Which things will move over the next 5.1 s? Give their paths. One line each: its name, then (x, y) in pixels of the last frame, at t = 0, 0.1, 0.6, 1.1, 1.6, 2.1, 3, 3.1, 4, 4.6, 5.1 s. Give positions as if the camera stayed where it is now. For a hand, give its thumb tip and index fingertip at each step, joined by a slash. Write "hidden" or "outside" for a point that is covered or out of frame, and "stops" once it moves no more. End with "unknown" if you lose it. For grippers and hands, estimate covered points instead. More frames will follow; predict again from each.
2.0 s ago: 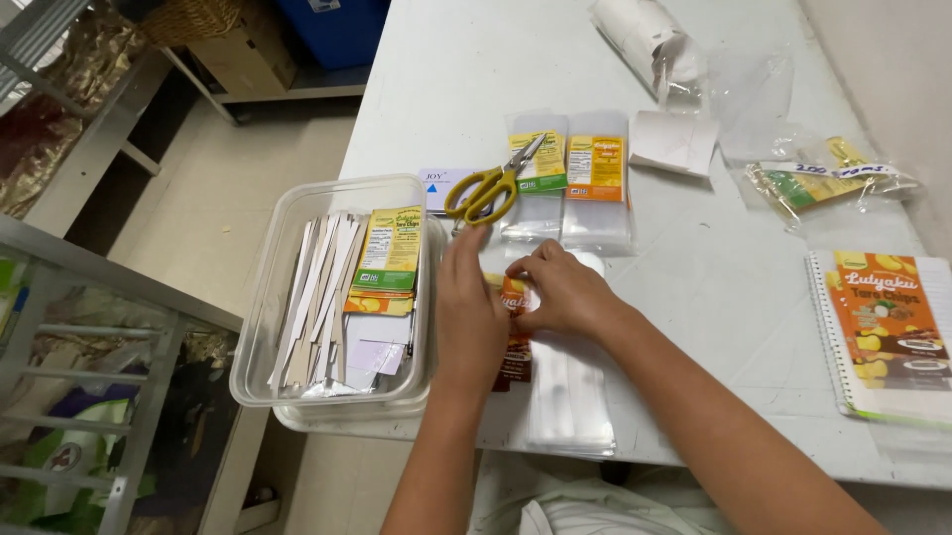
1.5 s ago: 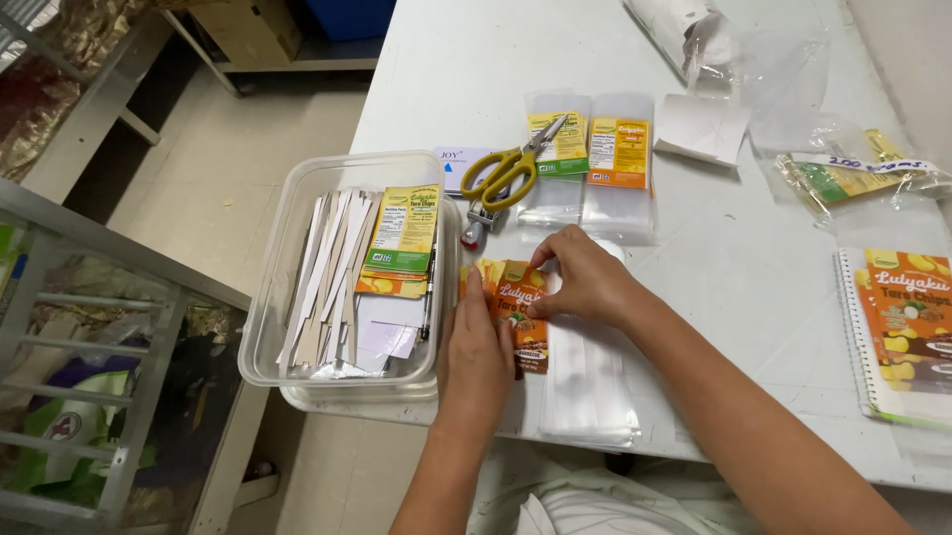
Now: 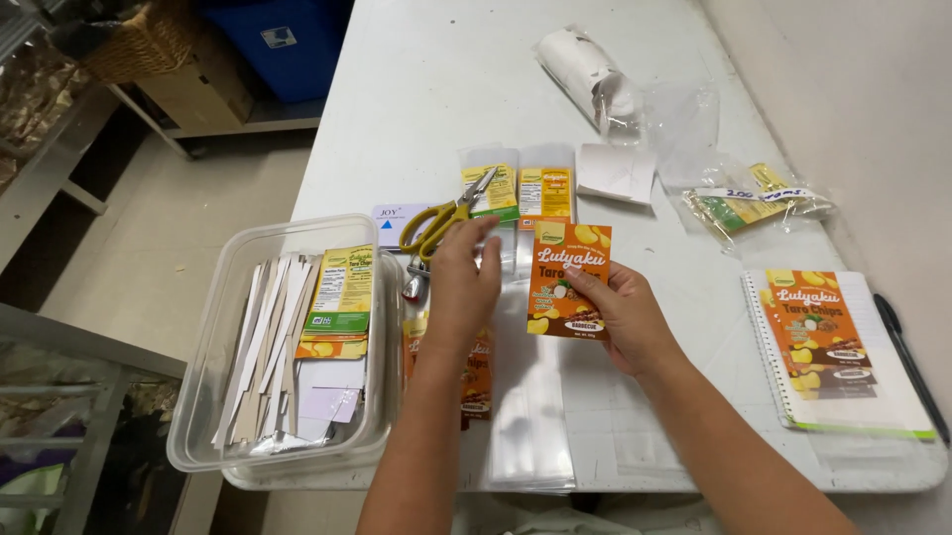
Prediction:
yellow-handled scissors: (451, 213) (451, 213) (460, 205) (464, 196) (521, 212) (534, 235) (581, 278) stops
orange Lutyaku taro chips label: (570, 279) (576, 277) (588, 274) (607, 270) (630, 218) (638, 219) (683, 200) (682, 200) (678, 201) stops
left hand: (497, 241)/(499, 219) (518, 238)/(527, 225) (439, 245)/(437, 236) (444, 234)/(437, 207) (561, 246)/(536, 204) (566, 263)/(547, 229) (572, 313)/(573, 256) (571, 312)/(574, 256) (562, 317)/(572, 262) stops
right hand: (559, 265)/(559, 270) (565, 263)/(566, 267) (583, 264)/(583, 260) (588, 256)/(598, 242) (616, 203)/(625, 190) (592, 246)/(606, 227) (633, 222)/(641, 209) (632, 223)/(641, 209) (629, 226)/(637, 212) stops

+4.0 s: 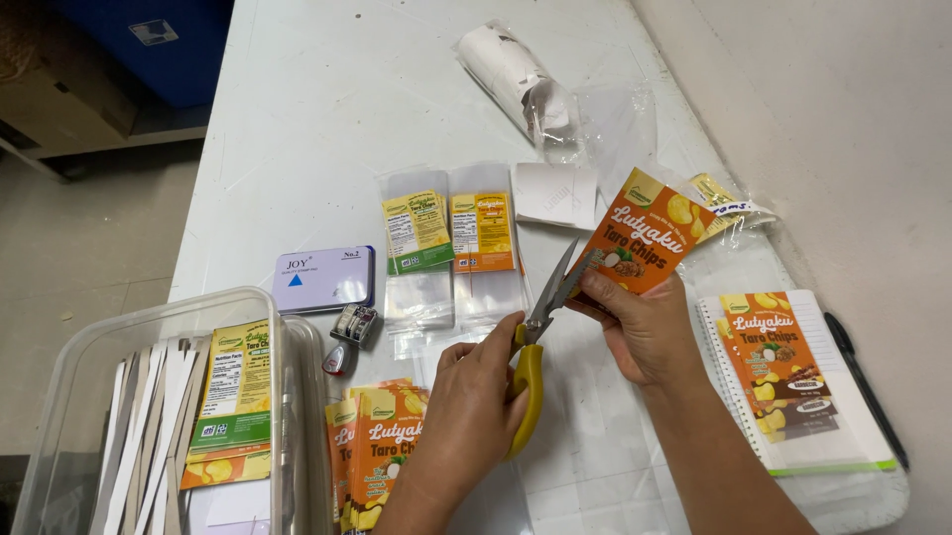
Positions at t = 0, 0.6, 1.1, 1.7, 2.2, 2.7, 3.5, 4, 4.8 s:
orange Lutyaku taro chips label: (637, 247) (636, 247) (632, 249) (621, 255) (619, 255) (611, 260) (607, 264) (605, 263) (595, 268)
right hand: (584, 277)/(591, 257) (581, 275)/(592, 253) (579, 275)/(588, 251) (564, 284)/(572, 259) (562, 284)/(572, 256) (551, 290)/(559, 262) (548, 294)/(554, 266) (548, 293)/(558, 265) (537, 300)/(547, 275)

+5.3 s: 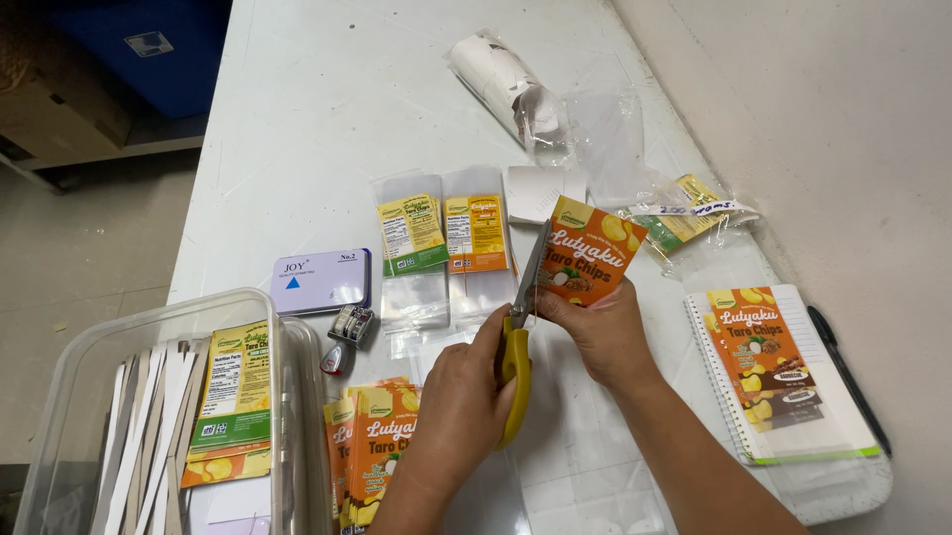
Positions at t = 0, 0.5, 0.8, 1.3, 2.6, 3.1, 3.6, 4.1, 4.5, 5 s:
left hand: (515, 377)/(508, 311) (509, 379)/(502, 308) (507, 379)/(495, 295) (512, 378)/(499, 297) (508, 373)/(497, 295) (507, 374)/(498, 295) (511, 375)/(500, 295) (512, 376)/(502, 295) (511, 376)/(497, 294) (507, 375)/(489, 290)
right hand: (527, 298)/(536, 276) (520, 302)/(527, 280) (519, 302)/(522, 281) (528, 294)/(532, 276) (557, 271)/(553, 257) (553, 275)/(546, 258) (551, 275)/(546, 260) (551, 275)/(544, 258) (546, 278)/(537, 265) (548, 278)/(540, 267)

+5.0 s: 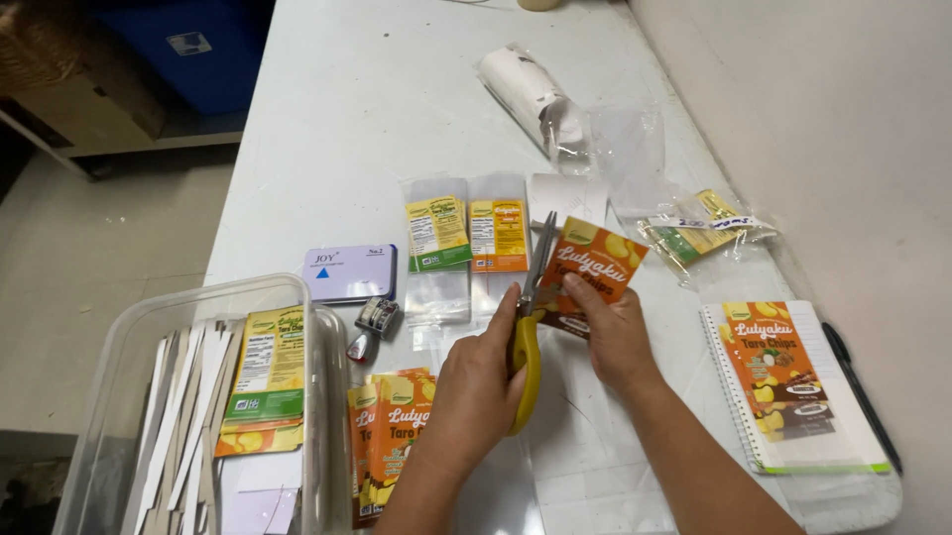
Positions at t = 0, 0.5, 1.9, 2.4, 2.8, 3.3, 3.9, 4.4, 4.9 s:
yellow-handled scissors: (527, 315) (532, 319) (528, 317) (487, 299) (447, 289) (553, 324) stops
orange Lutyaku taro chips label: (589, 278) (591, 277) (578, 286) (571, 280) (551, 288) (636, 248) (646, 253) stops
left hand: (524, 370)/(510, 287) (526, 366)/(517, 292) (523, 371)/(514, 289) (526, 326)/(481, 280) (487, 307)/(457, 262) (578, 365)/(551, 292) (564, 376)/(544, 296) stops
right hand: (568, 278)/(560, 269) (570, 276)/(561, 263) (556, 287)/(545, 278) (569, 272)/(547, 276) (501, 328)/(511, 320) (590, 264)/(593, 251) (600, 265)/(607, 240) stops

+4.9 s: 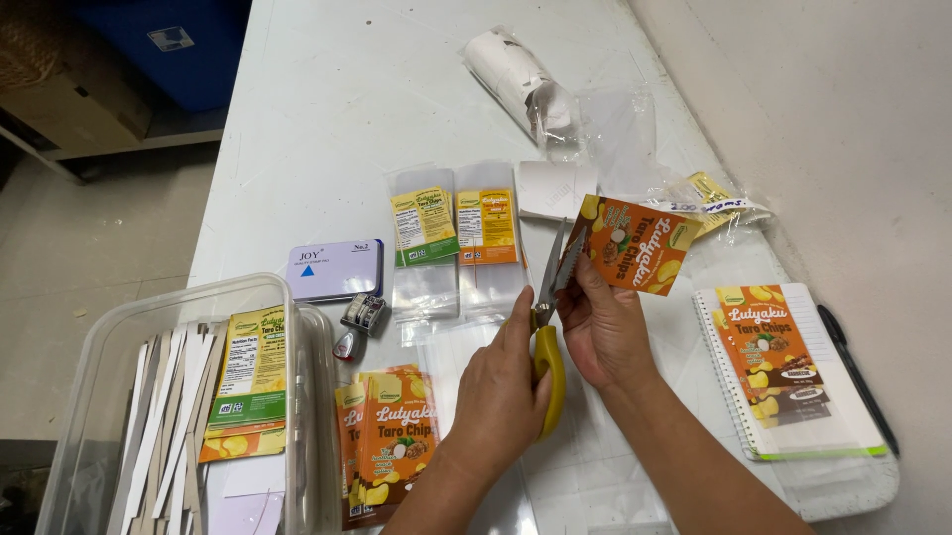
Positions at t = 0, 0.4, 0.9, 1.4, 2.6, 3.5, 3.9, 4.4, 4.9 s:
yellow-handled scissors: (543, 322) (544, 320) (545, 320) (540, 317) (536, 317) (537, 317) (527, 311) stops
orange Lutyaku taro chips label: (626, 245) (627, 244) (627, 243) (616, 251) (613, 253) (612, 251) (595, 259) stops
left hand: (545, 371)/(524, 290) (544, 373)/(526, 292) (541, 373)/(528, 294) (541, 368)/(520, 286) (536, 371)/(519, 288) (531, 370)/(522, 290) (529, 364)/(511, 283) stops
right hand: (581, 259)/(588, 235) (581, 258)/(586, 235) (581, 258)/(589, 236) (567, 265)/(574, 239) (562, 268)/(573, 240) (562, 266)/(571, 238) (545, 278)/(554, 253) stops

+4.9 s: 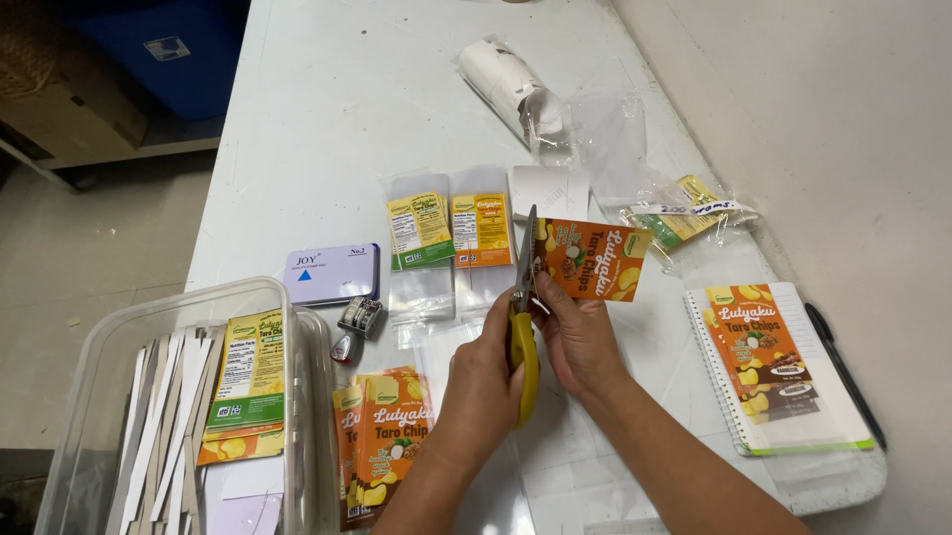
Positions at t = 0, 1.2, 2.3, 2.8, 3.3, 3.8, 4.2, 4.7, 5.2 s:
yellow-handled scissors: (521, 309) (386, 300) (374, 311) stops
orange Lutyaku taro chips label: (588, 259) (639, 258) (661, 338) (661, 339) (661, 341) (667, 343) (685, 339) (650, 348) (631, 405)
left hand: (520, 363)/(518, 289) (373, 316)/(365, 306) (587, 518)/(565, 450) (603, 510)/(586, 450) outside outside (593, 233)/(600, 234) (603, 232)/(594, 228) (591, 385)/(600, 365)
right hand: (541, 277)/(546, 255) (623, 266)/(592, 283) (657, 344)/(614, 338) (657, 345)/(614, 340) (657, 347)/(613, 343) (661, 346)/(616, 340) (678, 345)/(648, 337) (641, 359)/(616, 357) (601, 362)/(606, 338)

